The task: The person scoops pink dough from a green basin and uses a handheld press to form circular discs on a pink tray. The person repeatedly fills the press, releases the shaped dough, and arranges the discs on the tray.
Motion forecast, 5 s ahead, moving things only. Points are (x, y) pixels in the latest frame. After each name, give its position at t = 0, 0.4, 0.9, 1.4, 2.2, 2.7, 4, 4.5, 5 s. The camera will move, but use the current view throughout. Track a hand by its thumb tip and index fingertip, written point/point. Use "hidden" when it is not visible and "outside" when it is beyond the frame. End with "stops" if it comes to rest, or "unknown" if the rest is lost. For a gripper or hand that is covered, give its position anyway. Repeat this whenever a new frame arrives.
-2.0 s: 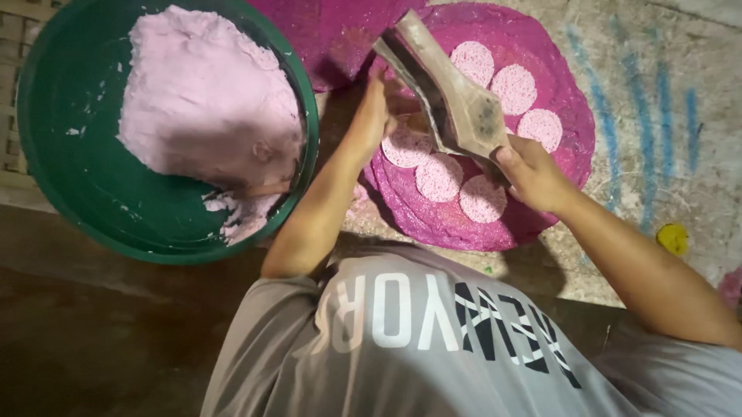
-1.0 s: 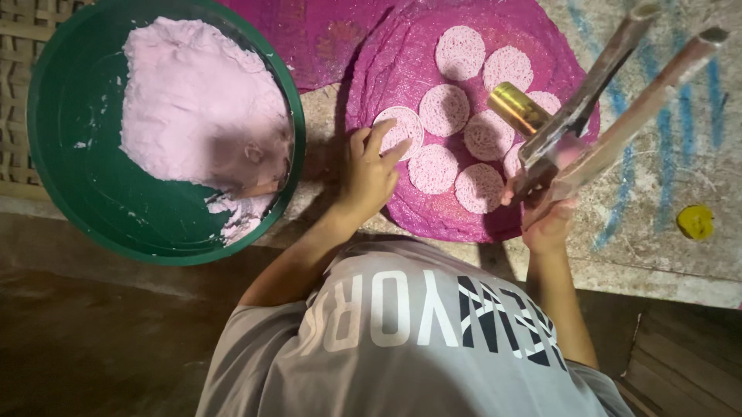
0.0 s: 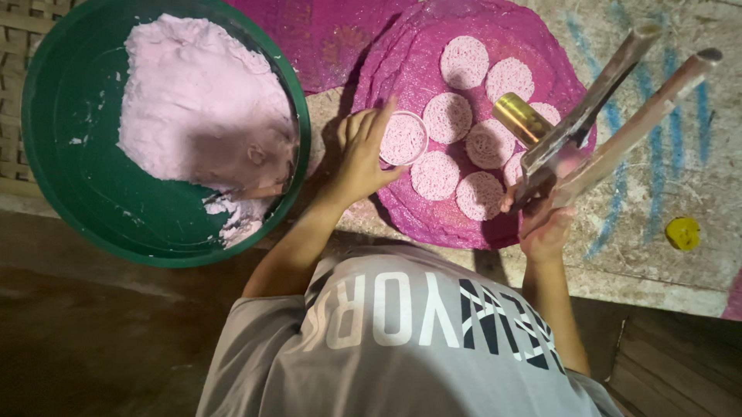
wooden dough press with brass barrel: (570, 151) (422, 11) outside outside outside outside outside outside (726, 100)
white ring mold: (402, 138) (357, 209) (339, 211) (352, 197) hidden hidden (355, 198) (391, 171) (475, 103)
pink mat with nine dough discs: (470, 127) (470, 127) (470, 127) (470, 127) (495, 122) (687, 109) outside stops
round tray stacked with pink mats: (473, 125) (473, 125) (473, 125) (473, 125) (473, 125) (473, 125) (473, 125) (473, 125) (517, 107)
left hand: (409, 168)/(391, 96) (367, 238)/(331, 173) (351, 219)/(337, 177) (403, 89)/(402, 53) (422, 78)/(416, 69) (623, 36)/(624, 25) (351, 213)/(342, 190) (384, 196)/(388, 188) (466, 67)/(455, 26)
right hand: (573, 215)/(534, 172) (411, 51)/(434, 14) (394, 22)/outside (586, 138)/(601, 128) (599, 131)/(603, 128) outside (349, 18)/outside outside (651, 186)/(653, 154)

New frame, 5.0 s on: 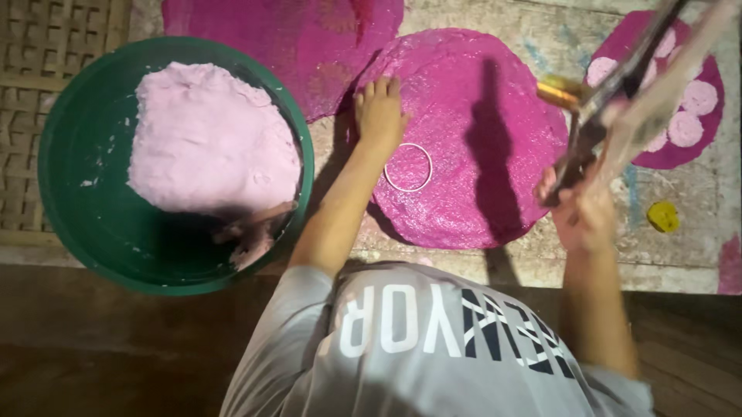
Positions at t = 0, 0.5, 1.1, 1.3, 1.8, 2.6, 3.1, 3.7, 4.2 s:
wooden dough press with brass barrel: (609, 116) (620, 134) (421, 108) (397, 112) (409, 101) (403, 96) (421, 89) (524, 98) (542, 91)
white ring mold: (408, 167) (408, 167) (408, 167) (408, 167) (408, 167) (408, 167) (408, 167) (393, 138) hidden
round tray stacked with pink mats: (461, 139) (459, 134) (439, 125) stops
left hand: (409, 110)/(394, 78) (426, 73)/(416, 46) (299, 48)/(334, 60) (277, 62)/(310, 74) (304, 52)/(328, 70) (301, 33)/(326, 55) (358, 85)/(367, 96) (403, 172)/(373, 105) (461, 119)/(470, 32)
right hand: (570, 193)/(568, 166) (570, 208)/(592, 164) (469, 107)/(480, 144) (437, 112)/(453, 145) (443, 101)/(462, 124) (444, 92)/(459, 120) (466, 101)/(474, 133) (548, 130)/(508, 145) (549, 155)/(530, 153)

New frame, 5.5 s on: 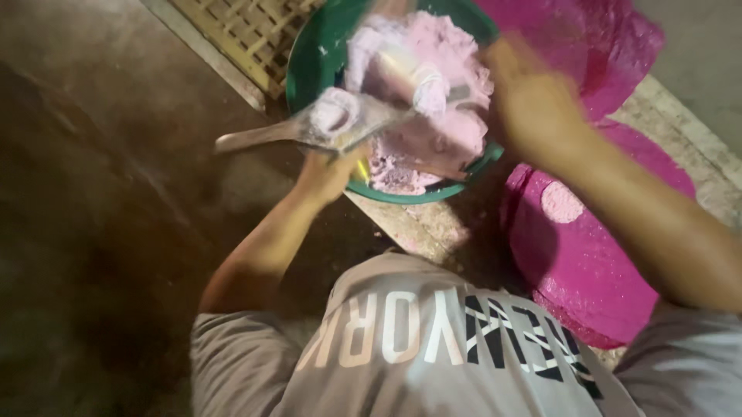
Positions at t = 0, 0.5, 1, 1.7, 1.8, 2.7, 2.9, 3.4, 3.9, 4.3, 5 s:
wooden dough press with brass barrel: (342, 114) (326, 112) (329, 109) (431, 142) (433, 151) (429, 142) (429, 146) (417, 138) (379, 90) (387, 93) (332, 57)
wooden-handled dough spatula: (427, 166) (425, 135) (444, 178) (469, 151) (472, 169) (486, 166) (485, 171) (469, 154) (444, 173) (439, 168) (443, 157)
left hand: (372, 146)/(373, 136) (357, 115)/(324, 79) (361, 110)/(329, 75) (455, 160)/(457, 129) (447, 169)/(449, 130) (449, 168)/(447, 142) (444, 169)/(443, 131) (431, 145)/(427, 103) (407, 108)/(396, 72) (400, 94)/(375, 27) (364, 85)/(355, 63)
right hand: (474, 109)/(479, 63) (443, 151)/(456, 145) (489, 187)/(446, 175) (502, 155)/(492, 145) (497, 181)/(483, 163) (527, 179)/(509, 161) (520, 189)/(513, 174) (497, 177)/(500, 167) (464, 197)/(451, 165) (448, 185)/(443, 152) (462, 174)/(435, 147)

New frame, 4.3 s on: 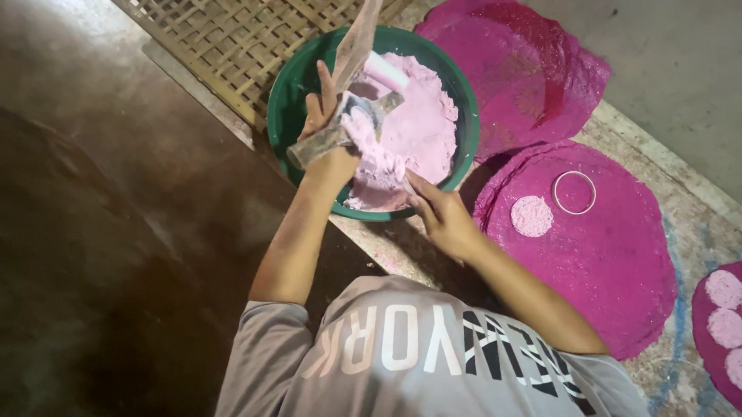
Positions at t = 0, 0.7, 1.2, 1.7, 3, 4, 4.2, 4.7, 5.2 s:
wooden dough press with brass barrel: (354, 118) (303, 91) (493, 224) (565, 295) (660, 323) (585, 263) (568, 251) (585, 246) (578, 256)
white ring mold: (574, 192) (574, 192) (574, 192) (574, 192) (538, 251) (544, 256) stops
wooden-handled dough spatula: (406, 183) (409, 173) (432, 196) stops
left hand: (366, 119)/(338, 63) (334, 113)/(325, 95) (474, 250)/(492, 220) (527, 319)/(553, 285) (515, 267)/(517, 264) (546, 173)/(559, 181) (525, 162)/(536, 173) (548, 155)/(557, 174) (549, 172)/(556, 185)
right hand: (416, 198)/(409, 169) (429, 188)/(402, 165) (605, 234)/(633, 165) (626, 352)/(726, 304) (610, 368)/(608, 333) (624, 307)/(584, 340) (606, 289)/(570, 327) (611, 281)/(589, 307) (610, 287)/(588, 327)

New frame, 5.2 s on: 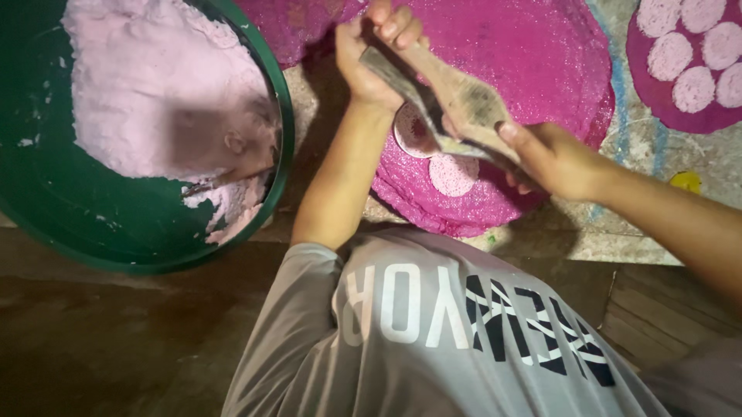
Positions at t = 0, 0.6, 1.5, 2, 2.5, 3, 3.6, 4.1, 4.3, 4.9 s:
wooden dough press with brass barrel: (454, 104) (433, 89) (614, 90) (472, 77) (428, 56) (423, 28) (436, 31) (463, 29) (488, 8) (591, 88)
white ring mold: (419, 130) (419, 130) (427, 71) (418, 79) stops
left hand: (357, 11)/(376, 25) outside (421, 108)/(428, 9) outside outside outside outside (381, 12)/(391, 26) (395, 26)/(410, 52) (406, 94)/(421, 66)
right hand: (507, 119)/(509, 168) (489, 116)/(479, 131) (657, 149)/(590, 123) (522, 79)/(506, 129) (478, 52)/(489, 99) (469, 39)/(476, 70) (486, 33)/(498, 77) (519, 44)/(516, 99) (533, 32)/(519, 87) (609, 141)/(554, 136)

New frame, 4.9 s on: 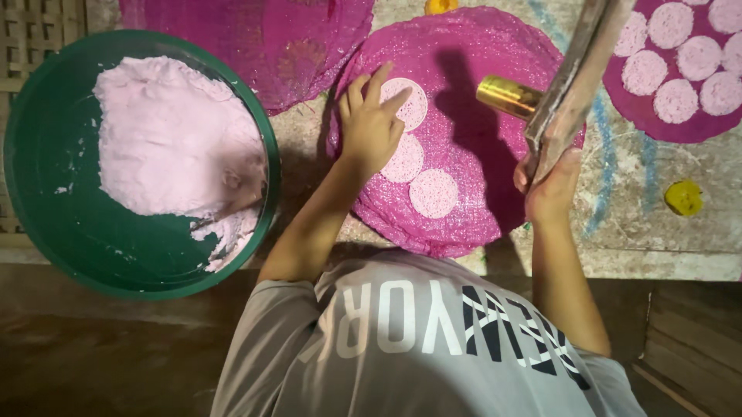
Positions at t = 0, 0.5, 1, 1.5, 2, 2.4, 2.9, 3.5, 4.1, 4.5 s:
wooden dough press with brass barrel: (559, 104) (586, 121) (600, 125) (630, 113) (409, 311) (294, 363) (80, 210) (75, 244) stops
white ring mold: (401, 104) (400, 107) (395, 102) (449, 63) (437, 15) stops
wooden-handled dough spatula: (228, 212) (228, 212) (228, 212) (228, 212) (228, 212) (228, 212) (228, 212) (184, 146) (210, 226) (197, 201)
left hand: (394, 121)/(405, 96) (410, 122)/(393, 70) (415, 125)/(387, 70) (488, 107)/outside (411, 298)/(427, 269) (226, 354)/(243, 331) (129, 224)/(127, 211) (95, 217)/(33, 221) (89, 213)/(28, 222) (89, 216)/(22, 223)
right hand: (580, 151)/(533, 150) (600, 173)/(552, 157) (604, 179)/(559, 161) (606, 175)/(568, 159) (459, 265)/(470, 230) (411, 333)/(407, 287) (178, 105)/(133, 88) (192, 142)/(215, 125) (235, 223)/(218, 218) (211, 195)/(216, 192)

